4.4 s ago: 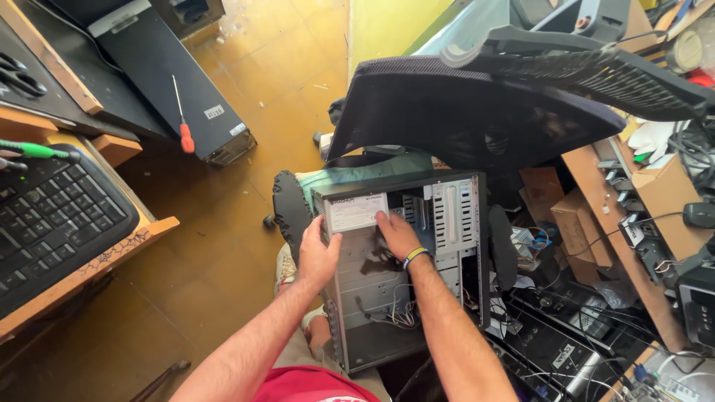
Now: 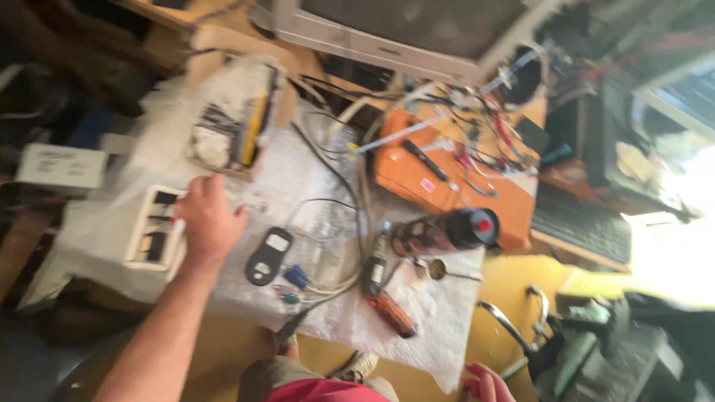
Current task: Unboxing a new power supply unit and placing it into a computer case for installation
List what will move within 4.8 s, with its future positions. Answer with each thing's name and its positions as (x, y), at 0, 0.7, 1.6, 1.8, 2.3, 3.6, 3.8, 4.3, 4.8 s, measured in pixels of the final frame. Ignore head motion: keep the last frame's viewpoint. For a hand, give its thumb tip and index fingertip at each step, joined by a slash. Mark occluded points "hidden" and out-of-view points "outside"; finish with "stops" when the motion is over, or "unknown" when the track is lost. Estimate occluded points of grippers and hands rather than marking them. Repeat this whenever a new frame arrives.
small clear plastic screw box: hidden (440, 331) (471, 345) (470, 342) (473, 339) (463, 350) (458, 345) (459, 337) (480, 352)
left hand: (242, 209)/(222, 183) (446, 348)/(447, 314) (453, 329)/(456, 310) (451, 322)/(466, 309) (456, 321)/(477, 301) (446, 323)/(456, 330) (439, 317)/(456, 310) (447, 317)/(451, 315) (459, 336)/(479, 326)
right hand: (486, 374)/(472, 365) (447, 328)/(434, 303) (477, 364)/(479, 328) (477, 367)/(477, 342) (487, 352)/(484, 347) (463, 347)/(456, 336) (461, 349)/(454, 335) (464, 343)/(470, 336) (492, 371)/(497, 369)

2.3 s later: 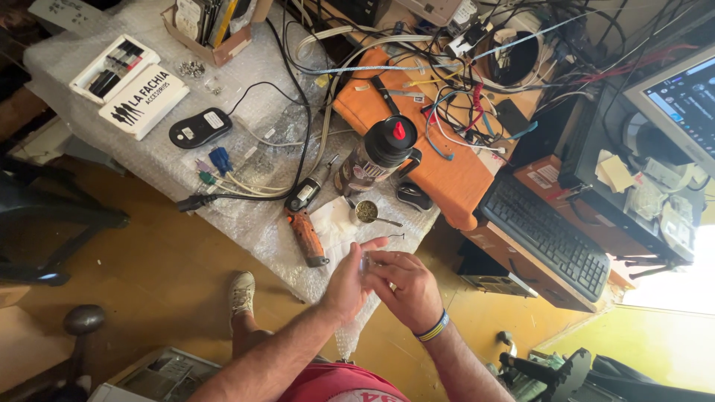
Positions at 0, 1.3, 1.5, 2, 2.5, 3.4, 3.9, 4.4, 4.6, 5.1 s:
small clear plastic screw box: (364, 266) (354, 280) (354, 280) (353, 263) (350, 254) (346, 248) stops
small clear plastic lid: hidden hidden hidden hidden (351, 251) (346, 245) (351, 238) (347, 240) (348, 239) (351, 217)
left hand: (354, 243)/(389, 241) (351, 254)/(357, 264) (351, 254)/(371, 255) (349, 241)/(357, 247) (334, 231)/(362, 232) (345, 230)/(362, 231) (345, 216)/(372, 218) (340, 213)/(372, 215) (341, 215)/(374, 217) (334, 211)/(376, 217)
right hand: (369, 275)/(368, 271) (350, 270)/(348, 258) (348, 273)/(347, 257) (353, 265)/(360, 259) (356, 279)/(359, 274) (354, 272)/(349, 263) (348, 263)/(357, 262) (349, 263)/(357, 258) (352, 256)/(361, 252) (376, 208)/(378, 205)

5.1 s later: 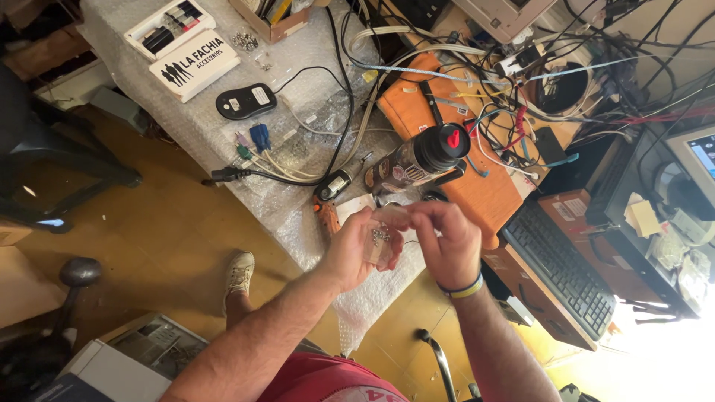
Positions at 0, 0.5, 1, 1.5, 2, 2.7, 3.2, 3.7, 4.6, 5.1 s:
small clear plastic screw box: (379, 243) (371, 247) (368, 247) (365, 245) (371, 244) (370, 247) (373, 254) (376, 255) (363, 243) (364, 242)
small clear plastic lid: (392, 217) (379, 201) (374, 207) (373, 201) (373, 201) hidden hidden hidden hidden hidden
left hand: (369, 207)/(409, 221) (359, 211)/(395, 224) (356, 215)/(389, 234) (354, 213)/(386, 231) (359, 214)/(388, 220) (366, 224)/(375, 228) (360, 212)/(367, 237) (359, 216)/(367, 233) (359, 217)/(352, 222) (359, 217)/(352, 221)
right hand: (419, 212)/(421, 210) (397, 190)/(392, 185) (386, 195)/(380, 190) (402, 254)/(393, 261) (384, 258)/(376, 260) (386, 259)/(380, 266) (392, 263)/(384, 271) (394, 261)/(386, 269) (372, 251)/(373, 249) (363, 257)/(377, 239)

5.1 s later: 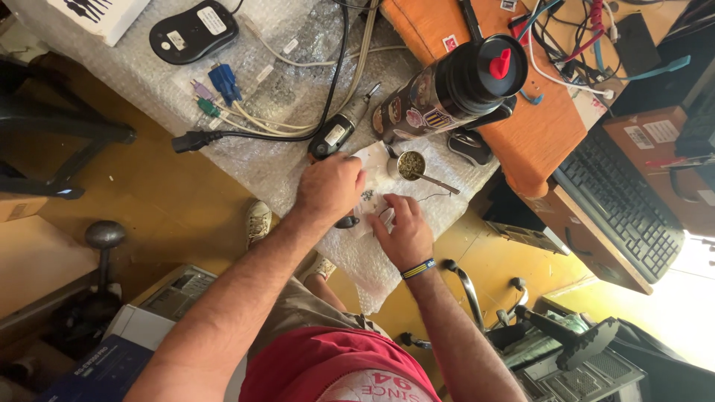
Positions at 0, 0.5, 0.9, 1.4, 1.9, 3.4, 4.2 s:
left hand: (363, 174)/(355, 179) (356, 169)/(345, 173) (359, 170)/(349, 168) (294, 257)/(286, 242) (128, 119)/(131, 110) outside outside
right hand: (372, 218)/(388, 196) (366, 219)/(377, 201) (368, 219)/(377, 197) (394, 263)/(399, 250) (319, 209)/(321, 200) outside (279, 30)/outside

